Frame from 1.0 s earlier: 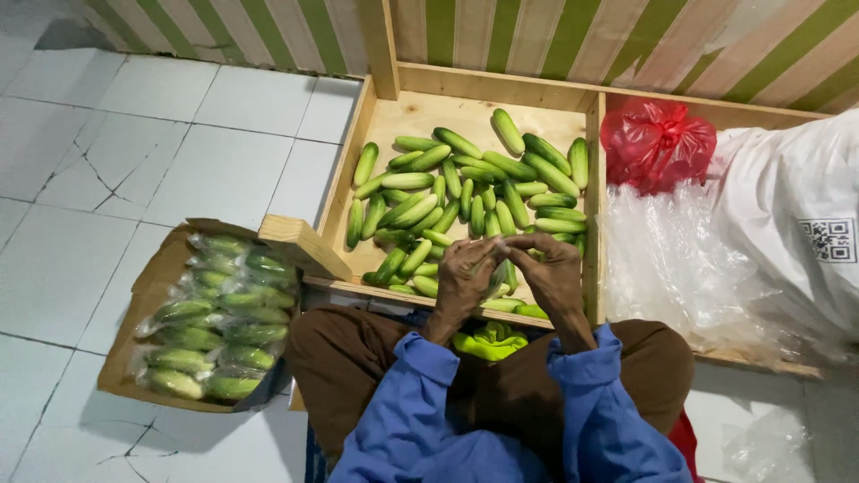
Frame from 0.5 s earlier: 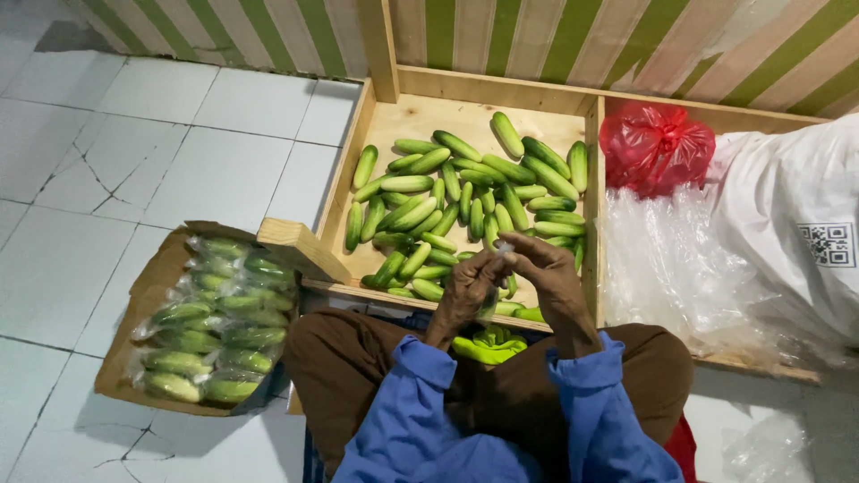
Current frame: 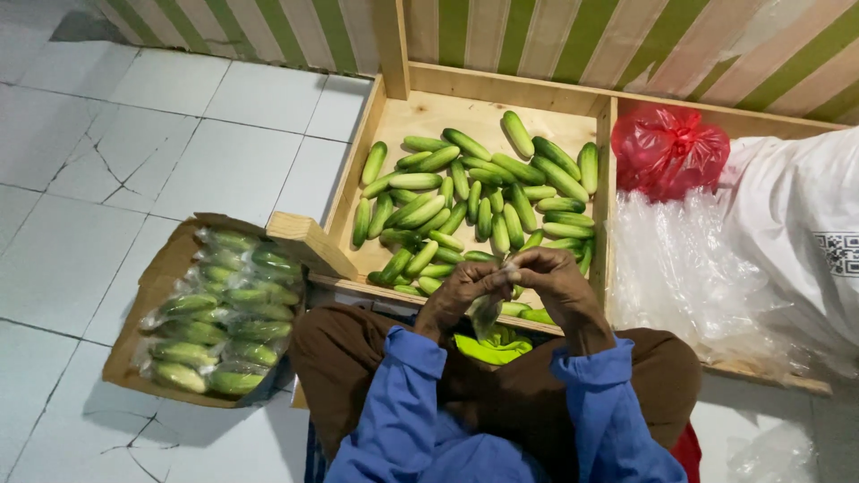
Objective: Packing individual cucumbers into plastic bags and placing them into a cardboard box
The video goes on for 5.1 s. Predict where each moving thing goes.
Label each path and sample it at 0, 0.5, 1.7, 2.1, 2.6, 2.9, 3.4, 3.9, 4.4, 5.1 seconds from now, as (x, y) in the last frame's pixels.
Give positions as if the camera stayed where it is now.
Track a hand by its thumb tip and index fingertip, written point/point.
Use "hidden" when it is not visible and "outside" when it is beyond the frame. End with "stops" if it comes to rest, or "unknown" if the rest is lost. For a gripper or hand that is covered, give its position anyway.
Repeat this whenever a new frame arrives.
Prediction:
cucumber in clear plastic bag: (486, 310) (480, 306) (487, 302) (506, 257) (492, 294) (487, 295) (483, 293) (485, 290) (469, 279) (367, 292)
left hand: (510, 274)/(503, 293) (494, 267)/(495, 288) (491, 277)/(488, 278) (485, 287)/(477, 281) (483, 278)/(481, 269) (480, 273)/(477, 269) (478, 271)/(471, 257) (472, 270)/(460, 262) (443, 263)/(428, 266) (325, 282)/(317, 294)
right hand: (510, 276)/(509, 265) (541, 256)/(538, 238) (495, 311)/(499, 308) (492, 298)/(493, 294) (490, 268)/(499, 261) (483, 279)/(480, 263) (484, 276)/(481, 264) (484, 273)/(493, 258) (461, 298)/(470, 263) (378, 298)/(380, 281)

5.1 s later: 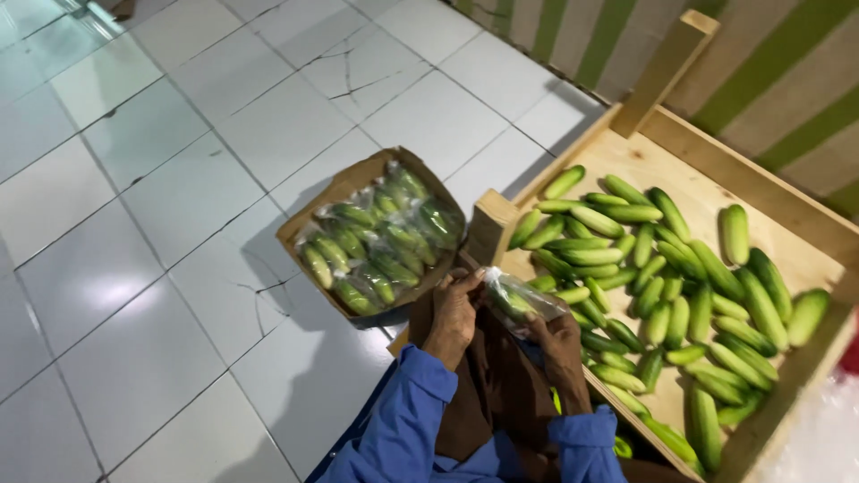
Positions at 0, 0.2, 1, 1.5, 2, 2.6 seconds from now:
cucumber in clear plastic bag: (517, 301) (478, 280) (390, 200) (390, 194) stops
left hand: (485, 269)/(470, 275) (438, 248)/(428, 255) (365, 176)/(364, 183) (364, 179)/(362, 187) (360, 177)/(359, 181) (364, 176)/(365, 173)
right hand: (525, 313)/(533, 298) (484, 301)/(499, 284) (403, 219)/(408, 212) (398, 216)/(397, 203) (388, 215)/(395, 199) (387, 222)/(395, 199)

